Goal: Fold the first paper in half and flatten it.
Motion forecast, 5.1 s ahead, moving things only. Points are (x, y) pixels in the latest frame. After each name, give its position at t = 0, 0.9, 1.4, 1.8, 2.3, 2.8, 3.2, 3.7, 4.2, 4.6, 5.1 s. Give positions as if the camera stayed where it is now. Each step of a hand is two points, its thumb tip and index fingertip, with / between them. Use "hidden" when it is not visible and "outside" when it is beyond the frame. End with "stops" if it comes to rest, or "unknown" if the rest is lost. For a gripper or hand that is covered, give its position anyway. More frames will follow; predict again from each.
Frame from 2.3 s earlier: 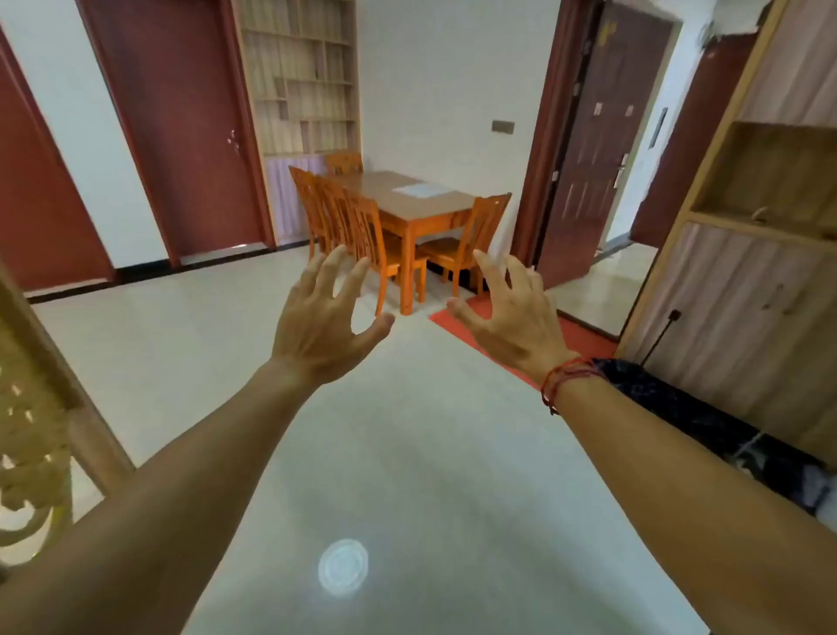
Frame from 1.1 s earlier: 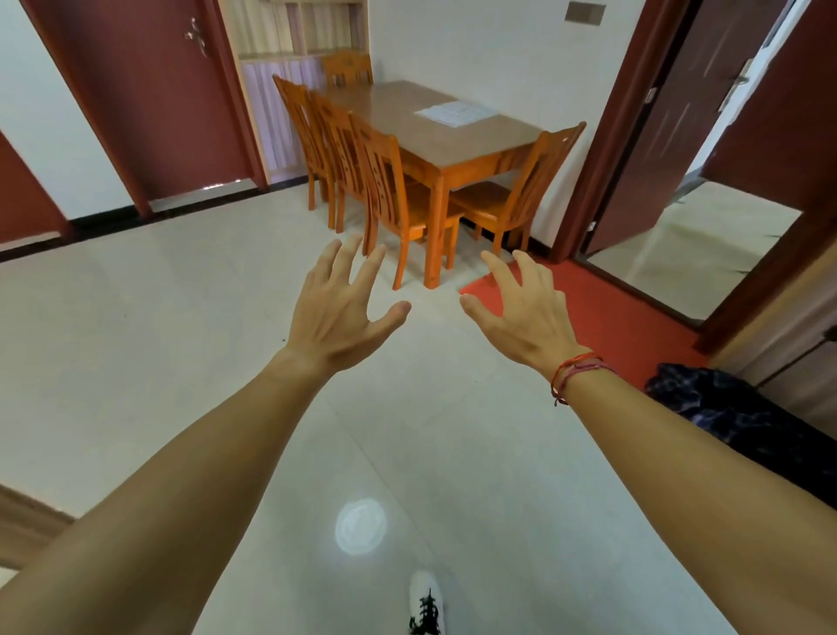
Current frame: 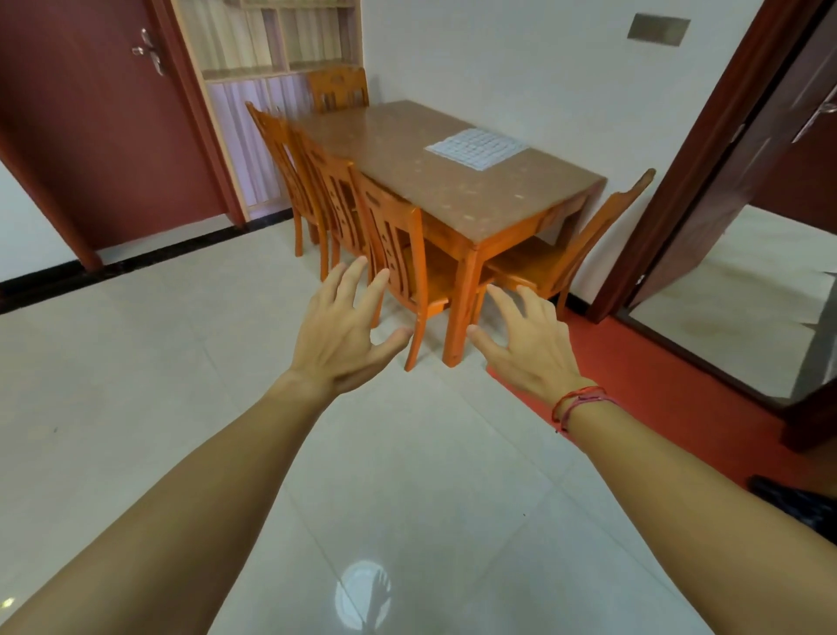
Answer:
left hand: (407, 321)/(380, 271) (426, 160)/(411, 136) (417, 131)/(410, 110) (429, 129)/(425, 116) (445, 119)/(441, 111) (449, 116)/(449, 108) (454, 133)/(452, 125) (463, 153)/(460, 146) (464, 163)/(462, 159) (458, 169)/(457, 166) (452, 158)/(453, 156)
right hand: (473, 323)/(491, 284) (465, 170)/(476, 153) (450, 139)/(461, 127) (455, 137)/(465, 124) (462, 126)/(472, 117) (464, 121)/(475, 114) (467, 129)/(479, 128) (472, 155)/(481, 151) (470, 162)/(478, 157) stops

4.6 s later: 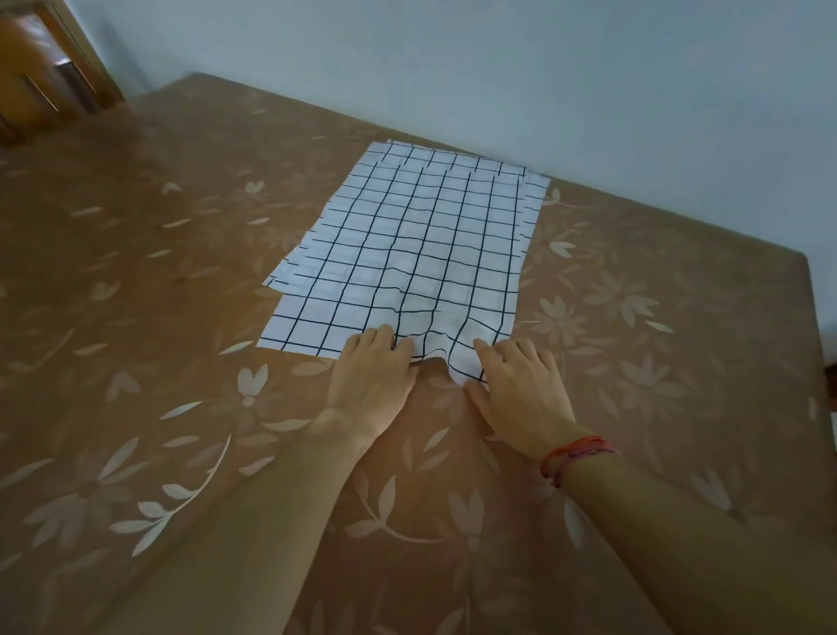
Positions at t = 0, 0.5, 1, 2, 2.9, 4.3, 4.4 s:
white grid-patterned paper: (408, 262) (411, 300) (447, 400) (457, 619) (446, 533) (443, 521) (447, 519)
left hand: (410, 370)/(403, 359) (396, 417)/(397, 415) (270, 563)/(276, 559) outside outside/(246, 561) outside outside
right hand: (471, 375)/(476, 344) (483, 426)/(494, 376) (641, 620)/(628, 590) outside (605, 513)/(613, 510) outside outside

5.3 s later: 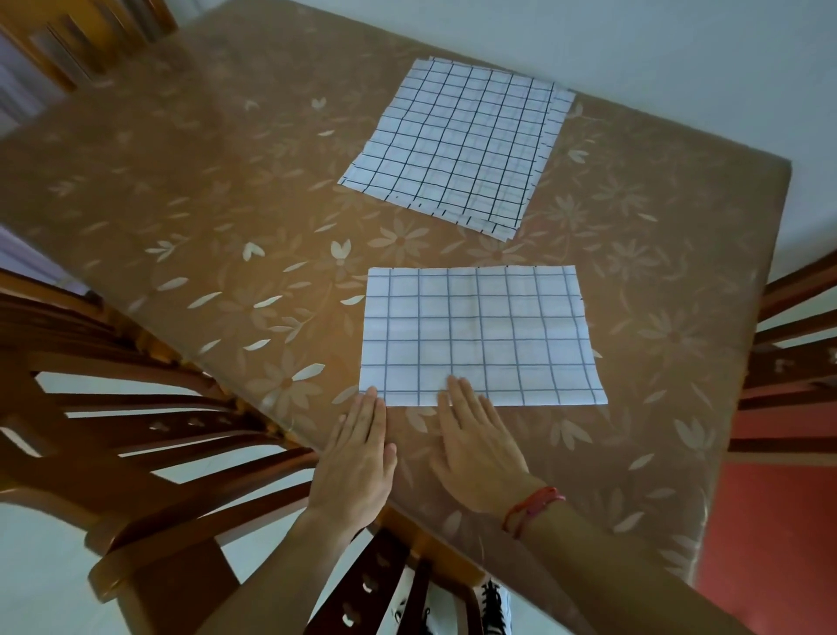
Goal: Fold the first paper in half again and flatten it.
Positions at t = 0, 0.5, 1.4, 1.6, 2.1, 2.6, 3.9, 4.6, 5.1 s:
white grid-patterned paper: (479, 335) (481, 336) (481, 334) (478, 335) (478, 334) (496, 339) (531, 442) (522, 393) (519, 380)
left hand: (390, 439)/(377, 396) (389, 437)/(379, 398) (434, 408)/(426, 370) (476, 411)/(471, 374) (472, 417)/(471, 378) (470, 412)/(461, 370) (437, 472)/(471, 435) (441, 425)/(442, 427) (450, 419)/(442, 392)
right hand: (435, 438)/(445, 392) (416, 445)/(430, 403) (573, 408)/(584, 388) (586, 370)/(600, 378) (570, 311)/(582, 328) (589, 332)/(600, 343) (616, 465)/(598, 454) (597, 454)/(598, 459) (591, 415)/(602, 435)

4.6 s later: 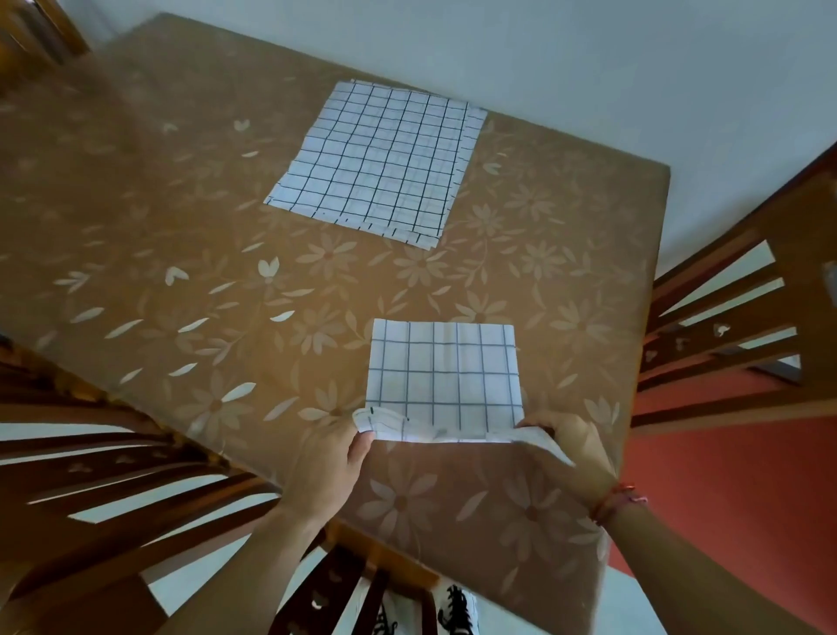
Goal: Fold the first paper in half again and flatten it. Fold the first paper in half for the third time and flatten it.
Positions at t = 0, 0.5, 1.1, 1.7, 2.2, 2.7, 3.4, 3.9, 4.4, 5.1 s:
white grid-patterned paper: (445, 390) (444, 379) (447, 374) (453, 374) (452, 373) (455, 375) (452, 374) (454, 374) (454, 373) (466, 366)
left hand: (370, 429)/(373, 432) (380, 423)/(371, 398) (381, 417)/(373, 389) (384, 402)/(383, 372) (384, 401)/(381, 367) (385, 402)/(378, 364) (390, 401)/(378, 365) (392, 398)/(382, 357) (389, 399)/(382, 357) (435, 432)/(429, 379)
right hand: (517, 439)/(516, 444) (511, 404)/(522, 421) (513, 386)/(522, 403) (520, 390)/(529, 398) (407, 440)/(419, 395) (392, 463)/(423, 411) (496, 432)/(518, 397) (528, 360)/(527, 378) (494, 353)/(505, 365) (498, 392)/(506, 391)

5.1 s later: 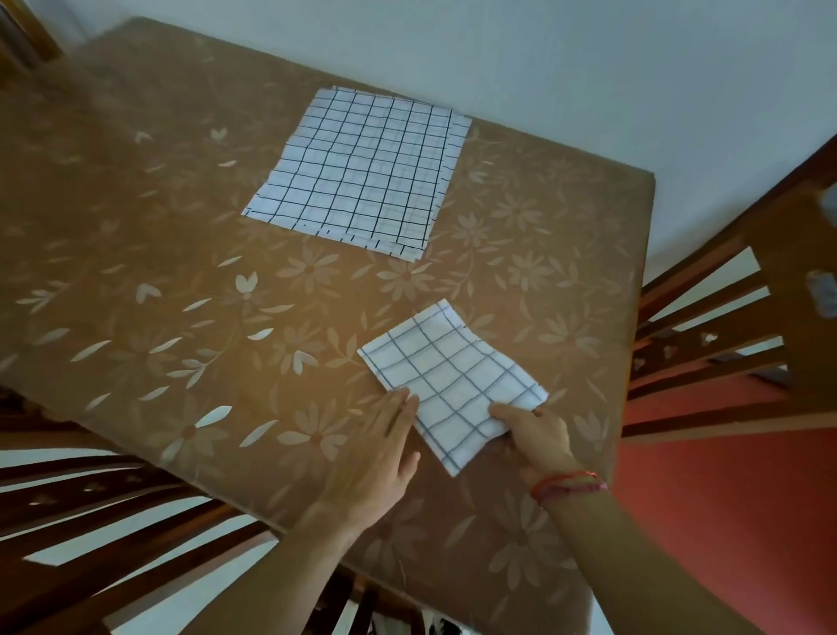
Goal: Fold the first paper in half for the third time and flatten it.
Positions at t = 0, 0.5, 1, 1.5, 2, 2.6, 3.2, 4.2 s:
white grid-patterned paper: (451, 384) (426, 412) (421, 431) (420, 410) (419, 399) stops
left hand: (420, 453)/(414, 398) (390, 472)/(391, 435) (373, 492)/(374, 459) (368, 453)/(367, 448) (369, 432)/(359, 397) (365, 411)/(365, 376) (374, 402)/(369, 366) (373, 403)/(368, 367)
right hand: (485, 411)/(493, 409) (468, 494)/(468, 416) (486, 462)/(475, 453) (474, 428)/(488, 443) (464, 394)/(471, 400) (464, 394)/(479, 403) (453, 387)/(467, 363) (445, 412)/(464, 362)

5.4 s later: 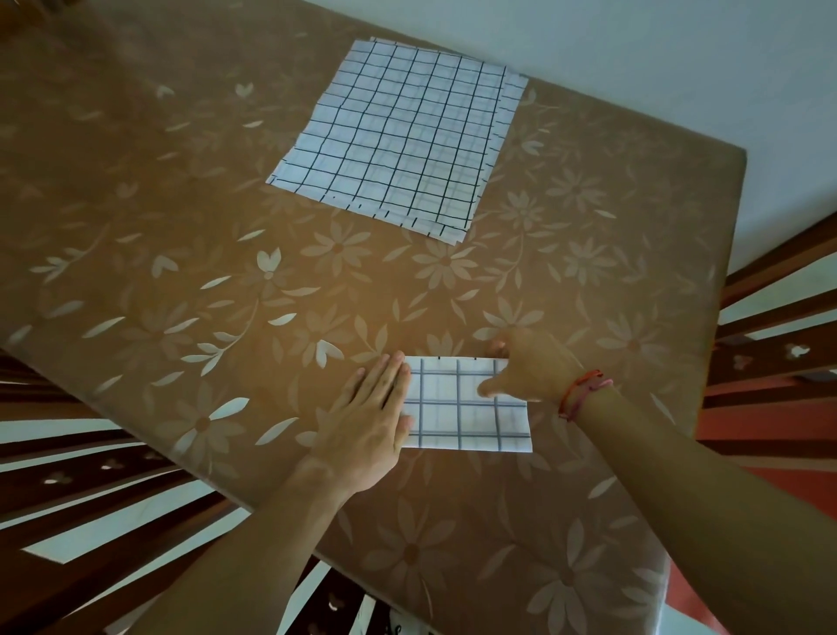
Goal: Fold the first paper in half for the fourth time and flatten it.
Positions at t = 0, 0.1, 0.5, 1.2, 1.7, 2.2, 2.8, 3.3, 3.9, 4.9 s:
white grid-patterned paper: (460, 403) (460, 403) (465, 409) (466, 446) (455, 458) (451, 441) (449, 428) (453, 424) (460, 418) (444, 422)
left hand: (408, 409)/(402, 360) (409, 409)/(403, 361) (406, 410)/(402, 357) (430, 516)/(430, 461) (417, 508)/(419, 490) (409, 483)/(413, 476) (410, 456)/(407, 426) (405, 440)/(412, 404) (408, 444)/(405, 401) (404, 444)/(404, 400)

